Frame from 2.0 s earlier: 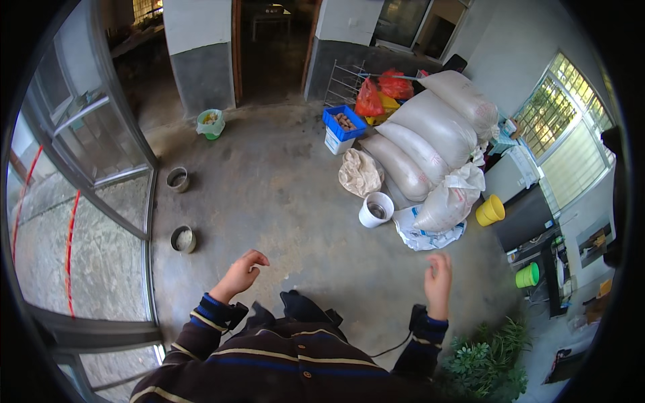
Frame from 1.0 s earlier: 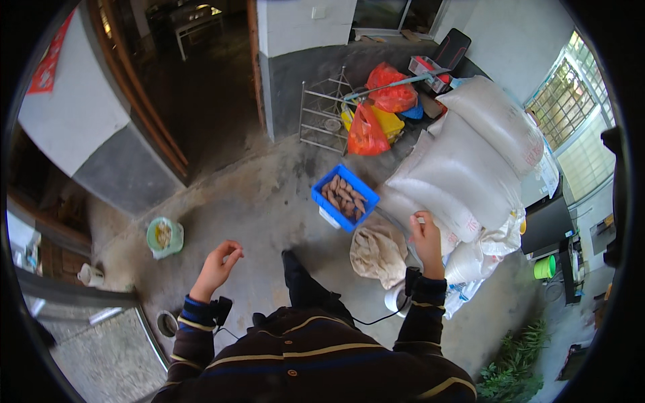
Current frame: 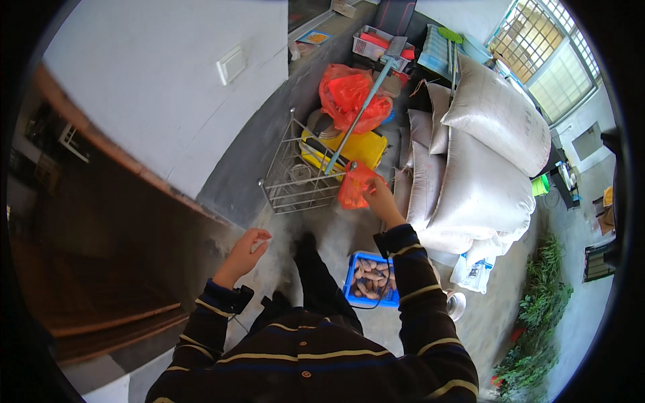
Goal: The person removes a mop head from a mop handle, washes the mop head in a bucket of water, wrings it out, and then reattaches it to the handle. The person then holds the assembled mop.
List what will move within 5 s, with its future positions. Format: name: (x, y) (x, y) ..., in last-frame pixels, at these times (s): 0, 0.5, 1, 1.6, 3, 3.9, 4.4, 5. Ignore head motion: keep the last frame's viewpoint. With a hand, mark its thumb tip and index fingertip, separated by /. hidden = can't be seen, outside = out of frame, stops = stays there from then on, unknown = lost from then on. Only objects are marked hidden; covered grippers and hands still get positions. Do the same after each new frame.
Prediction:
light blue flat mop handle with plate: (367, 103) (369, 98) (375, 89) (387, 91) (431, 228) (365, 344) stops
gray microfiber mop pad: (396, 46) (395, 40) (395, 38) (392, 30) (500, 69) (474, 272) (434, 299) (419, 315)
left hand: (267, 245)/(268, 237) (275, 184)/(276, 181) (310, 154)/(313, 152) (377, 138)/(379, 144) (424, 268)/(430, 251) (463, 260)/(475, 264) (422, 323)/(432, 318) (406, 339)/(422, 333)
right hand: (364, 192)/(368, 182) (327, 166)/(335, 166) (334, 157)/(341, 159) (362, 171)/(370, 171) (374, 344)/(400, 337) (350, 342)/(367, 344) (342, 339)/(363, 343) (347, 331)/(362, 337)

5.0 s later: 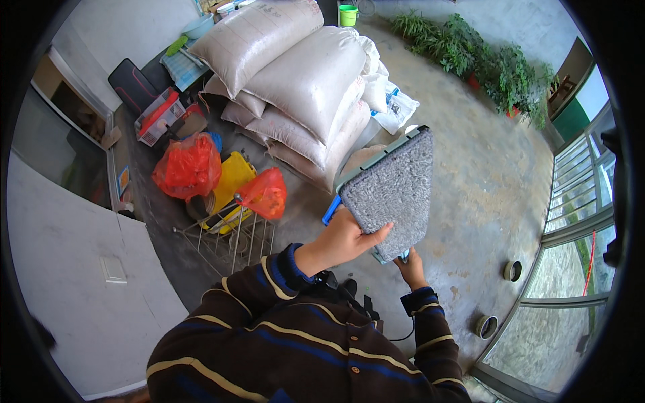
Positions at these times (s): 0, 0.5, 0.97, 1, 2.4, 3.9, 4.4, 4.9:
light blue flat mop handle with plate: (402, 256) (396, 254) (389, 260) (388, 262) (400, 254) (410, 265) (414, 265) (398, 264)
gray microfiber mop pad: (393, 193) (400, 192) (428, 180) (428, 180) (421, 196) (421, 208) (423, 211) (404, 206)
left hand: (390, 228)/(392, 209) (395, 224)/(395, 212) (415, 218)/(413, 198) (415, 218)/(414, 197) (412, 230)/(408, 210) (422, 141)/(410, 135) (427, 153)/(413, 140) (408, 147)/(393, 140)
right hand: (392, 258)/(403, 246) (414, 245)/(418, 234) (443, 197)/(440, 165) (439, 197)/(434, 164) (417, 204)/(433, 175) (436, 186)/(443, 189) (441, 201)/(447, 196) (414, 133)/(428, 151)

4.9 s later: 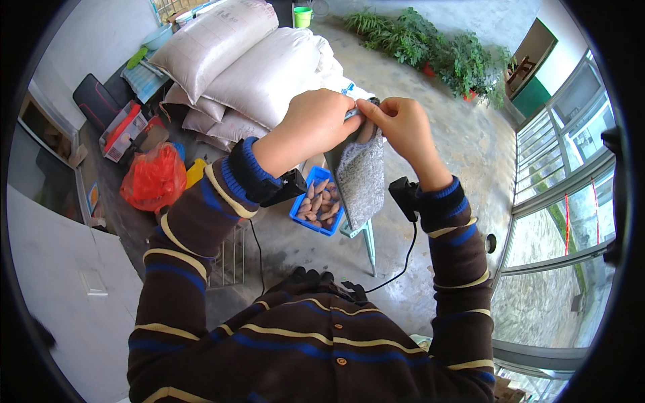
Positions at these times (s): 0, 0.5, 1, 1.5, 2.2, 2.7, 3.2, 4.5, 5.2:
light blue flat mop handle with plate: (365, 229) (360, 224) (348, 215) (315, 220) (305, 209) (331, 205) (331, 217) (274, 237) (276, 251)
gray microfiber mop pad: (362, 173) (356, 173) (368, 194) (377, 228) (366, 222) (337, 220) (340, 230) (376, 221) (354, 220)
left hand: (358, 119)/(344, 115) (345, 111)/(330, 112) (307, 107)/(295, 110) (248, 132)/(245, 138) (227, 147)/(229, 152) (227, 162)/(224, 157) (234, 177)/(222, 173) (179, 207)/(180, 210) (191, 238)/(192, 240)
right hand: (362, 105)/(378, 122) (387, 137)/(389, 148) (408, 205)/(406, 215) (432, 242)/(429, 253) (416, 227)/(419, 230) (345, 218)/(342, 215) (336, 230)/(335, 225) (396, 218)/(398, 209) (375, 211)/(378, 204)

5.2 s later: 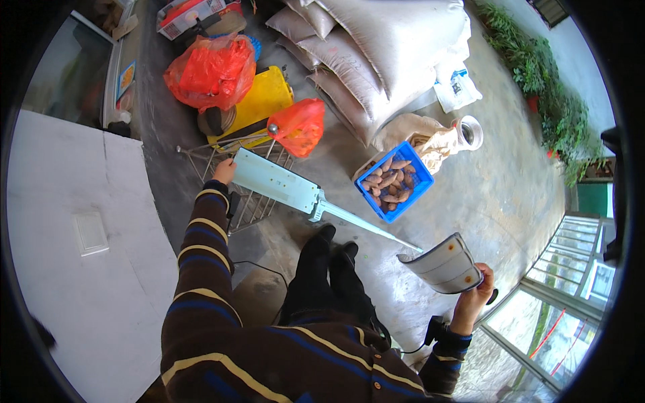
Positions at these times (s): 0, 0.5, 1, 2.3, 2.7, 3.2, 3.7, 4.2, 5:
light blue flat mop handle with plate: (319, 205) (321, 196) (328, 195) (359, 199) (359, 199) (359, 199) (359, 199) (359, 199) hidden
gray microfiber mop pad: (444, 266) (422, 256) (417, 255) (456, 266) (505, 306) (518, 319) (549, 281) (574, 245) (592, 210)
left hand: (234, 162)/(234, 163) (239, 154)/(242, 147) (247, 151)/(249, 144) (385, 185)/(387, 171) (488, 322)/(511, 299) (523, 314)/(521, 313) (558, 273)/(557, 271) (582, 228)/(580, 225) (588, 198)/(586, 196)
right hand: (469, 273)/(475, 268) (447, 259)/(455, 254) (441, 263)/(447, 255) (473, 284)/(480, 276) (507, 323)/(514, 321) (519, 336)/(521, 333) (538, 300)/(537, 297) (566, 274)/(565, 271) (595, 227)/(595, 225)

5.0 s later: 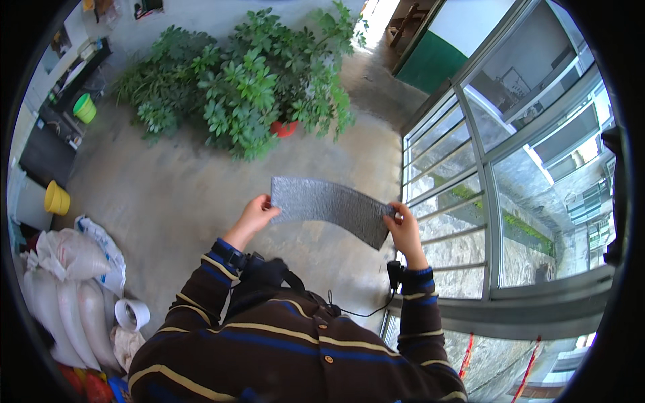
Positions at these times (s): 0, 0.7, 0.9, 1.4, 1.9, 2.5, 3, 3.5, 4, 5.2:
gray microfiber mop pad: (331, 204) (398, 90) (396, 71) (411, 47) (382, 22) (345, 2) outside outside outside outside
left hand: (280, 208)/(279, 203) (382, 90)/(379, 94) (387, 75)/(386, 75) (403, 49)/(401, 49) (378, 26)/(375, 26) (341, 9)/(339, 10) (297, 1)/(294, 3) outside outside (207, 1)/(203, 3)
right hand: (386, 216)/(390, 205) (418, 96)/(420, 92) (411, 73)/(412, 72) (424, 49)/(424, 48) (394, 22)/(393, 21) outside outside outside outside outside

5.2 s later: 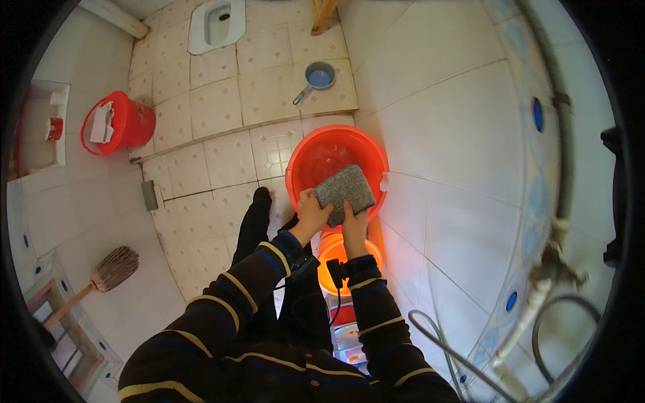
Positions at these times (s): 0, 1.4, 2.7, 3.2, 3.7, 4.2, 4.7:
gray microfiber mop pad: (345, 193) (328, 179) (334, 171) (327, 177) (328, 180) (339, 182) (345, 187)
left hand: (328, 205)/(317, 189) (263, 193)/(261, 187) (323, 186)/(323, 176) (315, 192)/(317, 180) (307, 190)/(311, 182) (313, 198)/(313, 190) (341, 186)/(344, 192)
right hand: (348, 201)/(358, 192) (330, 168)/(331, 170) (341, 185)/(346, 182) (330, 176)/(335, 176) (328, 181)/(331, 180) (345, 186)/(347, 184) (347, 208)/(352, 197)

